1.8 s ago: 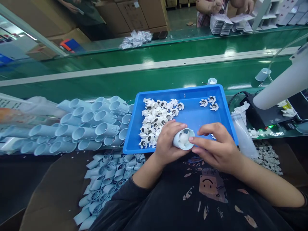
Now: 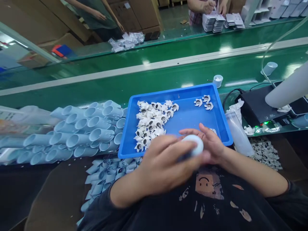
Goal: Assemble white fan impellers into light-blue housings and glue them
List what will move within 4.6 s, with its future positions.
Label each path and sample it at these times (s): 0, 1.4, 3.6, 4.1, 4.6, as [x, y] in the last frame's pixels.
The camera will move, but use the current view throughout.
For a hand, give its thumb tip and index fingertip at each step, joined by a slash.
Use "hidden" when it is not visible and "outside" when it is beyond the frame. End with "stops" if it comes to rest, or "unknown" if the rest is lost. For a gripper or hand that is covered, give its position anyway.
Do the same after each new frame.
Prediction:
light-blue cylindrical housing: [193, 145] [161, 133] [135, 146] stops
white fan impeller: hidden [197, 138] [188, 129] [186, 125] [185, 126]
left hand: [195, 156]/[204, 149] [162, 135]/[152, 118] unknown
right hand: [195, 125]/[182, 134] [196, 128]/[192, 132] [188, 131]/[186, 127] [188, 125]/[188, 126] [188, 127]/[189, 128]

